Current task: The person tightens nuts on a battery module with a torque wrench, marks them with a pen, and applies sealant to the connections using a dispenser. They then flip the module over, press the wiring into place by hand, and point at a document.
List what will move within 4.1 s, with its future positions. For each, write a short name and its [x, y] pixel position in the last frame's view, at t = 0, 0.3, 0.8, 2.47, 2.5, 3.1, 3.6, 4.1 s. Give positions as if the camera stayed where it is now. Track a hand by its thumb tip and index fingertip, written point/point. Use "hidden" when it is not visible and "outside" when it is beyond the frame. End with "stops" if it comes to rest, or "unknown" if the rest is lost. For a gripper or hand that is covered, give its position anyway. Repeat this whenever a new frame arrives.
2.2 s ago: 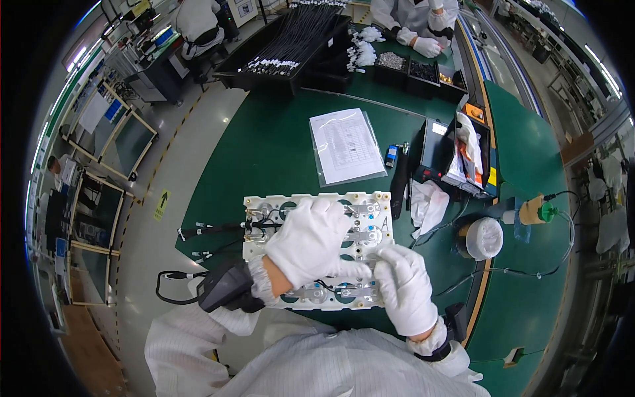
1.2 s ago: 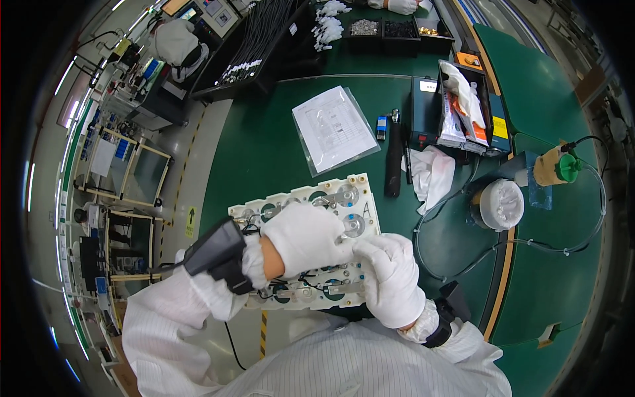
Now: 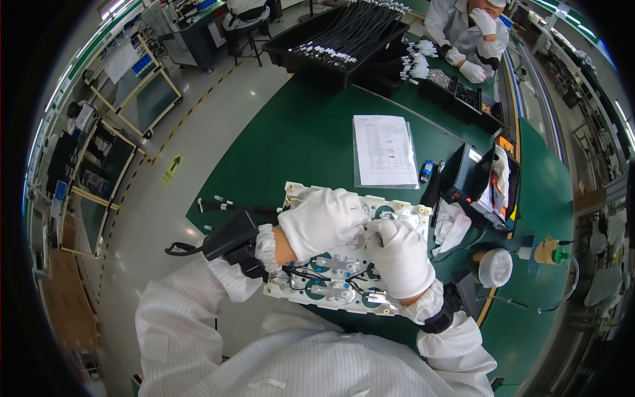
battery module with white frame, blue cells and black wires: [347, 248] [352, 249] [351, 248] [351, 252] [351, 252] [365, 264] [354, 252] [354, 251]
left hand: [354, 228]/[359, 220] [356, 223]/[357, 221] [370, 276]/[365, 266] [342, 286]/[345, 264] [343, 283]/[346, 258] [373, 249]/[352, 187] [379, 316]/[363, 289] [372, 313]/[354, 294]
right hand: [373, 235]/[375, 229] [373, 234]/[377, 231] [406, 274]/[412, 263] [383, 272]/[387, 258] [383, 271]/[387, 258] [312, 343]/[312, 336] [387, 304]/[404, 304] [387, 306]/[399, 306]

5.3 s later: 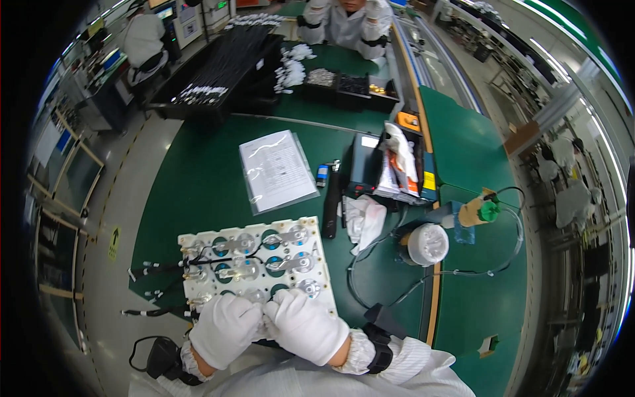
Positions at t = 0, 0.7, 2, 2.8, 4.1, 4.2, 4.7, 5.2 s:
sealant dispenser syringe with green cap and tan tape: [473, 212] [473, 212] [329, 290] [315, 296] [361, 276] [361, 274] [364, 287] [327, 356]
left hand: [257, 324]/[255, 315] [265, 330]/[252, 303] [277, 323]/[268, 306] [281, 328]/[267, 306] [274, 338]/[265, 306] [272, 338]/[263, 305] [275, 340]/[264, 304] [278, 336]/[261, 302]
right hand: [270, 320]/[276, 314] [365, 281]/[359, 270] [298, 283]/[312, 279] [299, 293]/[291, 283] [342, 268]/[351, 254] [343, 266]/[351, 253] [344, 286]/[360, 266] [300, 350]/[314, 342]

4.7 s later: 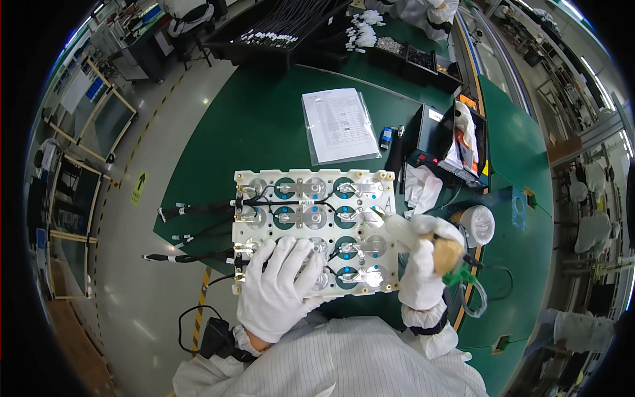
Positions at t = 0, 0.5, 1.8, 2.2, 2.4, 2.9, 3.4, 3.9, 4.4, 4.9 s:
battery module with white frame, blue cells and black wires: [316, 232] [315, 233] [315, 231] [312, 231] [313, 229] [314, 232] [320, 272] [318, 276] [318, 279] [309, 278]
sealant dispenser syringe with green cap and tan tape: [437, 250] [400, 318] [439, 285] [425, 282] [427, 281] [468, 259] [451, 238] [452, 244] [458, 239] [422, 229]
left hand: [318, 300]/[318, 258] [323, 296]/[316, 256] [331, 167]/[311, 163] [336, 171]/[309, 178] [338, 170]/[307, 177] [338, 165]/[305, 173] [346, 226]/[307, 231] [348, 234]/[309, 235] [346, 235]/[315, 234] [345, 247]/[319, 238]
right hand: [415, 247]/[434, 228] [355, 312]/[380, 303] [437, 285]/[433, 268] [425, 282]/[422, 266] [427, 280]/[425, 263] [486, 258]/[476, 235] [468, 234]/[452, 215] [462, 240]/[453, 222] [467, 234]/[450, 214] [351, 255]/[373, 248]

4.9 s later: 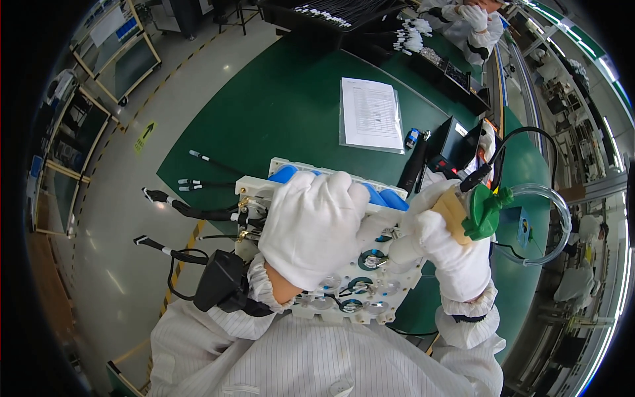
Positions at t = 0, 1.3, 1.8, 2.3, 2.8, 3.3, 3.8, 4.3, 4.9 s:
battery module with white frame, blue cells and black wires: [329, 246] [335, 247] [337, 247] [338, 247] [335, 250] [334, 250] [333, 252] [342, 250] [340, 210]
sealant dispenser syringe with green cap and tan tape: [451, 217] [480, 276] [452, 294] [451, 295] [426, 293] [411, 291] [412, 288] [539, 275] [526, 235]
left hand: [372, 222]/[352, 205] [390, 212]/[352, 209] [387, 207]/[351, 202] [387, 207]/[352, 200] [390, 207]/[348, 204] [393, 210]/[348, 205] [393, 212]/[348, 207] [379, 200]/[351, 193] [367, 158]/[341, 163]
right hand: [392, 223]/[411, 222] [485, 271]/[470, 252] [456, 290]/[451, 270] [448, 292]/[452, 274] [383, 289]/[393, 284] [361, 294]/[380, 284] [365, 293]/[378, 280] [550, 257]/[539, 239] [516, 241]/[529, 245]

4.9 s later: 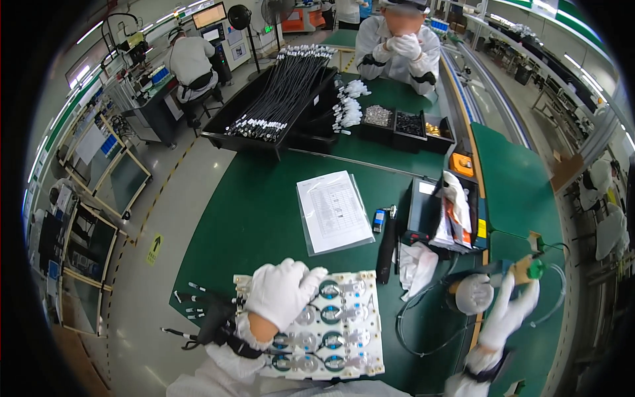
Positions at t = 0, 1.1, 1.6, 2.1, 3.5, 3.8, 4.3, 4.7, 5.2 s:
right hand: [513, 282]/[530, 277] [316, 188]/[332, 189] [325, 180]/[332, 182] [322, 183]/[332, 189] [347, 200]/[348, 186] [342, 230]/[342, 231] [346, 248]/[346, 242] [347, 254]/[349, 245] [347, 256]/[349, 248]

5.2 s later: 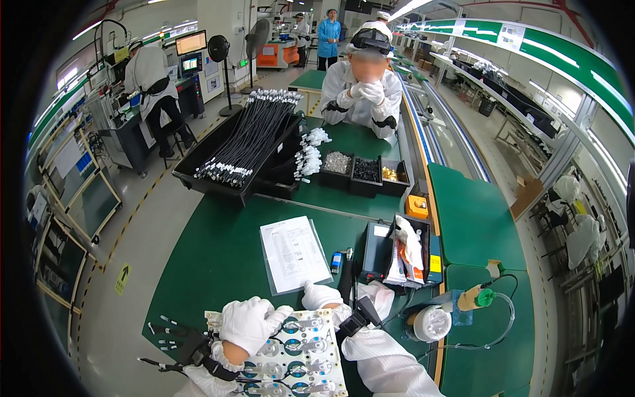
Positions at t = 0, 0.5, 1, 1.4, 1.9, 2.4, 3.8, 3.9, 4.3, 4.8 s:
battery module with white frame, blue cells and black wires: [275, 358] [283, 355] [269, 357] [269, 357] [274, 354] [268, 351] [270, 360] [266, 363] [267, 365] [224, 376]
left hand: [289, 312]/[267, 319] [296, 305]/[276, 307] [162, 367]/[175, 359] [221, 383]/[215, 374] [214, 347]/[208, 331] [219, 342]/[216, 339] [216, 372]/[211, 357] [219, 367]/[212, 351] [251, 395]/[247, 368] [179, 350]/[189, 361]
right hand: [308, 296]/[310, 289] [318, 285]/[317, 281] [452, 221]/[478, 162] [541, 380]/outside [462, 379]/[449, 353] unknown

